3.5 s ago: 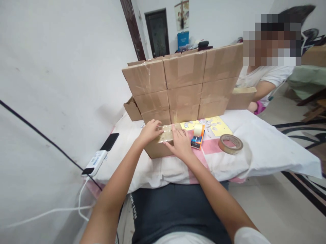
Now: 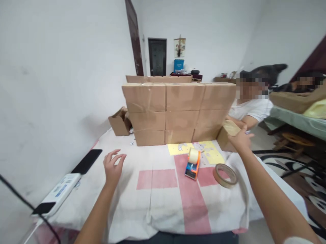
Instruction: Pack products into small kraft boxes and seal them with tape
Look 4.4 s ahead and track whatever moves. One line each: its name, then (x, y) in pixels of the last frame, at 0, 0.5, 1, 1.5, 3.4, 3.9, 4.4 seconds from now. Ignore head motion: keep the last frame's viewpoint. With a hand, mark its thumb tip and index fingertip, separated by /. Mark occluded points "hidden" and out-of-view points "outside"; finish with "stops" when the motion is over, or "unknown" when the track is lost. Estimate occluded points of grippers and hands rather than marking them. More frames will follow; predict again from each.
small kraft box: (120, 123) (117, 118) (110, 118) (111, 120) (166, 199) (165, 192) (164, 186)
small white and green tube: hidden (129, 125) (128, 123) (114, 131) (159, 199) (155, 196) (152, 193)
left hand: (124, 155)/(124, 157) (125, 129)/(107, 126) (118, 130)/(102, 127) (119, 129)/(104, 127) (143, 221)/(136, 183) unknown
right hand: (226, 134)/(245, 127) (127, 145)/(127, 144) (125, 128)/(129, 127) (118, 137)/(120, 134) (168, 195)/(161, 194) unknown

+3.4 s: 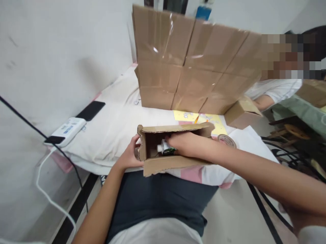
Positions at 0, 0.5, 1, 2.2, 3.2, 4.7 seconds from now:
small kraft box: (173, 149) (173, 144) (172, 139) (179, 137) (173, 134) (170, 132)
orange and blue tape dispenser: (200, 124) (200, 124) (200, 124) (200, 124) (197, 131) (207, 139)
small white and green tube: (167, 147) (163, 144) (160, 142) hidden hidden hidden

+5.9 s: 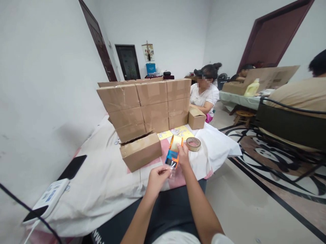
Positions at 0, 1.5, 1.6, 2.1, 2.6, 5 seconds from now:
right hand: (177, 143)/(175, 144) (181, 145)/(178, 147) (182, 145)/(179, 147) (182, 146)/(179, 147) (184, 145)/(182, 146) unknown

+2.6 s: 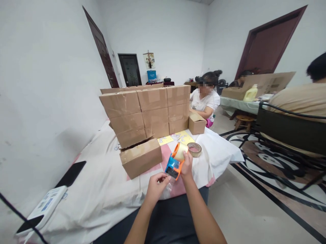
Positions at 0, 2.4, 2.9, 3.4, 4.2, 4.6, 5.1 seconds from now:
orange and blue tape dispenser: (176, 161) hidden hidden (175, 165) (175, 165) (175, 166) (175, 145)
strip of clear tape: hidden hidden hidden hidden hidden (168, 186) (154, 179)
left hand: (171, 177)/(169, 182) (170, 175)/(171, 182) (167, 175)/(169, 182) (166, 174)/(169, 181) (171, 180)/(168, 182) (170, 182)/(168, 184) (154, 173)/(156, 174)

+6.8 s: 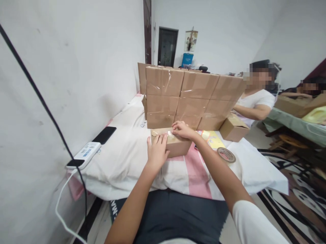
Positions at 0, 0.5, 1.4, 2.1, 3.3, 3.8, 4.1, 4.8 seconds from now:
small kraft box: (171, 142) (171, 142) (171, 141) (173, 141) (175, 143) (176, 143) (178, 143) (179, 144)
left hand: (167, 149)/(168, 134) (171, 147)/(173, 138) (176, 151)/(179, 140) (177, 152)/(180, 141) (174, 151)/(176, 143) (174, 151)/(176, 143) (173, 151)/(175, 143) (188, 160)/(186, 147)
right hand: (172, 132)/(173, 134) (177, 127)/(180, 125) (214, 136)/(215, 135) (213, 136)/(214, 137) (192, 150)/(188, 149) (192, 151)/(187, 150) (193, 151)/(188, 152) (187, 158)/(183, 159)

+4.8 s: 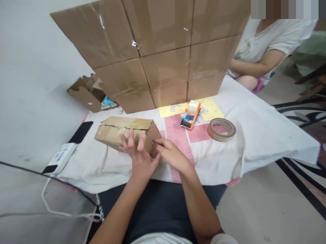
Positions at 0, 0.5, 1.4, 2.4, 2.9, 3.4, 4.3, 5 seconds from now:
small kraft box: (127, 135) (127, 136) (130, 132) (290, 90) (246, 82) (241, 85) stops
small kraft box: (86, 94) (86, 94) (86, 94) (86, 94) (86, 94) (86, 94) (78, 93) (99, 108)
blue and white printed packet: (108, 103) (108, 103) (108, 103) (108, 103) (108, 103) (108, 103) (97, 98) (115, 125)
left hand: (160, 148)/(146, 135) (152, 145)/(148, 142) (150, 146)/(136, 143) (301, 114)/(299, 82) (250, 94)/(254, 84) (122, 113)/(126, 114) (92, 107)/(68, 98) (103, 139)/(83, 121)
right hand: (157, 146)/(151, 149) (157, 139)/(155, 131) (152, 142)/(153, 130) (293, 112)/(308, 104) (251, 94)/(259, 93) (161, 100)/(168, 99) (92, 105)/(93, 104) (112, 152)/(95, 142)

